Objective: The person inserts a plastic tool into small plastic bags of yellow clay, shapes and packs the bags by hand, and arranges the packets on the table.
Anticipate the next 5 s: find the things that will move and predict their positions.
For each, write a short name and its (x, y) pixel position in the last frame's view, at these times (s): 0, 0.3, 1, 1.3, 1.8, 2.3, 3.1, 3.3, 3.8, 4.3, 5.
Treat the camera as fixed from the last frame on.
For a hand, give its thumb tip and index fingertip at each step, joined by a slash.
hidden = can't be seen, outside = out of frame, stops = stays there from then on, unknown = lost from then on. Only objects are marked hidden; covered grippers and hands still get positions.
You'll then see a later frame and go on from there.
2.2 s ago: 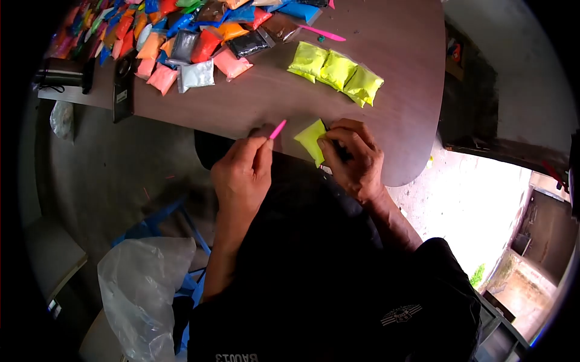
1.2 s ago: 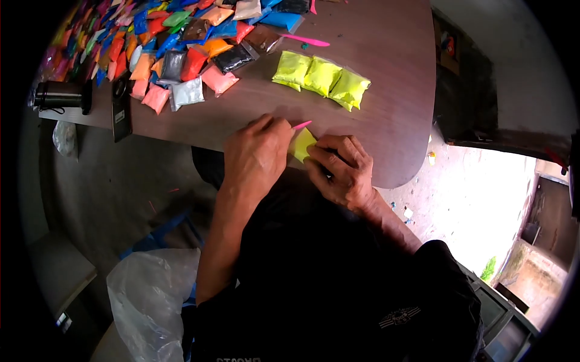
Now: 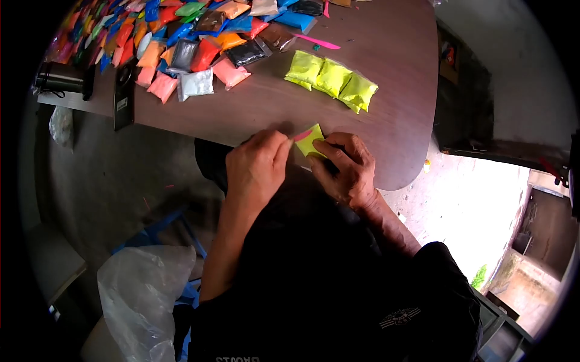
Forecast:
pink plastic clay knife: (302, 136) (306, 140) (290, 133) (303, 150) (299, 154) (296, 153) (279, 142) (301, 156) (301, 151) (285, 144) (266, 137)
small bag of yellow clay: (311, 142) (310, 146) (308, 146) (308, 146) (303, 148) (301, 146) (300, 147) (296, 145) (297, 143) (299, 146) (299, 148)
left hand: (289, 141)/(281, 145) (294, 149)/(288, 148) (281, 146)/(276, 147) (292, 160)/(286, 160) (291, 166)/(285, 166) (286, 163)/(281, 164) (274, 155)/(268, 155) (293, 166)/(289, 167) (294, 162)/(292, 164) (276, 155)/(272, 154) (260, 148)/(257, 149)
right hand: (314, 160)/(319, 147) (319, 155)/(320, 145) (321, 147)/(320, 141) (320, 148)/(318, 134) (315, 145)/(316, 134) (311, 143)/(316, 136) (317, 162)/(310, 140) (309, 163)/(307, 138) (305, 156)/(310, 137) (314, 161)/(315, 143) (320, 161)/(314, 144)

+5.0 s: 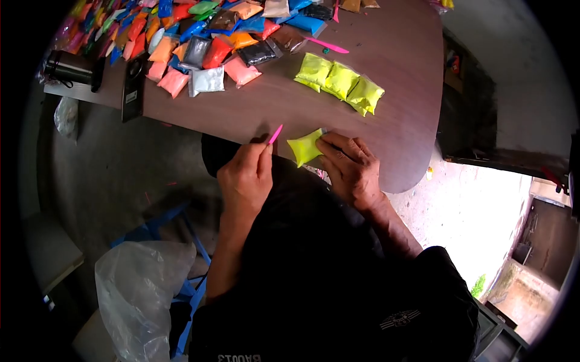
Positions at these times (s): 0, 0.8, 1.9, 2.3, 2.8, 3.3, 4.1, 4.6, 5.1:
pink plastic clay knife: (275, 135) (266, 116) (255, 106) (251, 104) (278, 117) (275, 119) (271, 102) (271, 95) (270, 96)
small bag of yellow clay: (306, 148) (310, 143) (296, 104) (300, 106) stops
left hand: (268, 146)/(265, 146) (259, 130)/(253, 127) (250, 117)/(249, 116) (244, 112)/(240, 111) (280, 121)/(278, 113) (279, 124)/(273, 119) (264, 110)/(259, 113) (264, 104)/(260, 103) (263, 104)/(262, 99)
right hand: (326, 161)/(321, 144) (304, 172)/(315, 144) (299, 132)/(303, 105) (345, 134)/(361, 118) (428, 142)/(442, 129) (420, 138)/(430, 135) (431, 135)/(440, 128) (388, 21)/(390, 12) outside

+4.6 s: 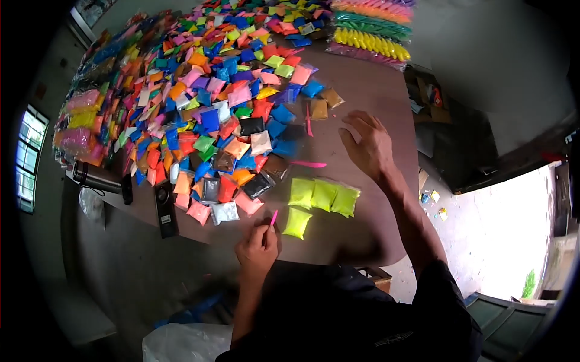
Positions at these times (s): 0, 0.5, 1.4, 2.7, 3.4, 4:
small bag of yellow clay: (285, 71) (285, 71) (306, 94) (327, 254) (322, 257) (323, 261)
left hand: (270, 227)/(267, 227) (269, 226)/(268, 223) (270, 225)/(266, 225) (320, 250)/(320, 248) (319, 252)/(318, 250) (319, 253)/(320, 253)
right hand: (346, 131)/(345, 121) (289, 77)/(290, 68) (315, 92)/(313, 96) (332, 257)/(330, 251) (330, 258)/(328, 252) (329, 261)/(328, 254)

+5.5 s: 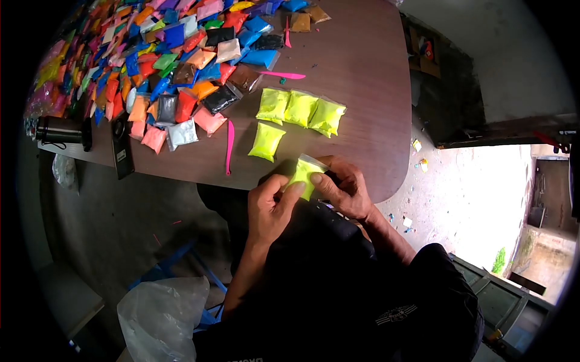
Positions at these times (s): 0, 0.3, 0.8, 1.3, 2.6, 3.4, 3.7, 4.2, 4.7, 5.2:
small bag of yellow clay: (306, 176) (307, 179) (304, 188) (305, 194) (306, 180) (299, 182) (301, 181) (301, 183) (300, 183) (304, 189)
left hand: (298, 184)/(295, 187) (301, 183)/(298, 183) (297, 183)/(296, 180) (299, 182)/(298, 183) (305, 184)/(296, 188) (309, 187)/(299, 177) (310, 187)/(299, 176) (308, 189)/(300, 176) (306, 187)/(302, 179) (300, 182)/(298, 179)
right hand: (312, 178)/(308, 166) (312, 181)/(308, 173) (309, 186)/(306, 177) (309, 186)/(307, 180) (311, 178)/(306, 170) (311, 181)/(306, 175) stops

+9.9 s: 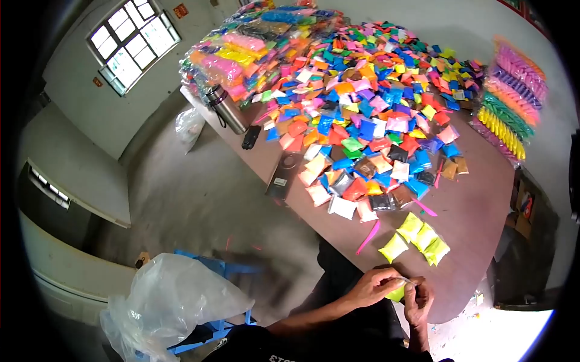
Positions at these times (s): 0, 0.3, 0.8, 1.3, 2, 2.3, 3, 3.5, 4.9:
small bag of yellow clay: (398, 290) (403, 286) (407, 284) (411, 280) (408, 281) (411, 279) (406, 281) (403, 283) (409, 277)
left hand: (401, 282)/(398, 281) (407, 287)/(394, 287) (412, 289)/(398, 286) (414, 286)/(403, 283) (407, 282)/(401, 282) (409, 283)/(403, 281) (406, 280)/(405, 279) (404, 277)/(403, 277) (409, 283)/(406, 280)
right hand: (407, 285)/(407, 288) (413, 283)/(410, 286) (419, 281)/(413, 286) (424, 277)/(416, 281) (419, 277)/(413, 276) (423, 277)/(415, 276) (417, 279)/(413, 279) (410, 280)/(409, 281) (418, 278)/(413, 274)

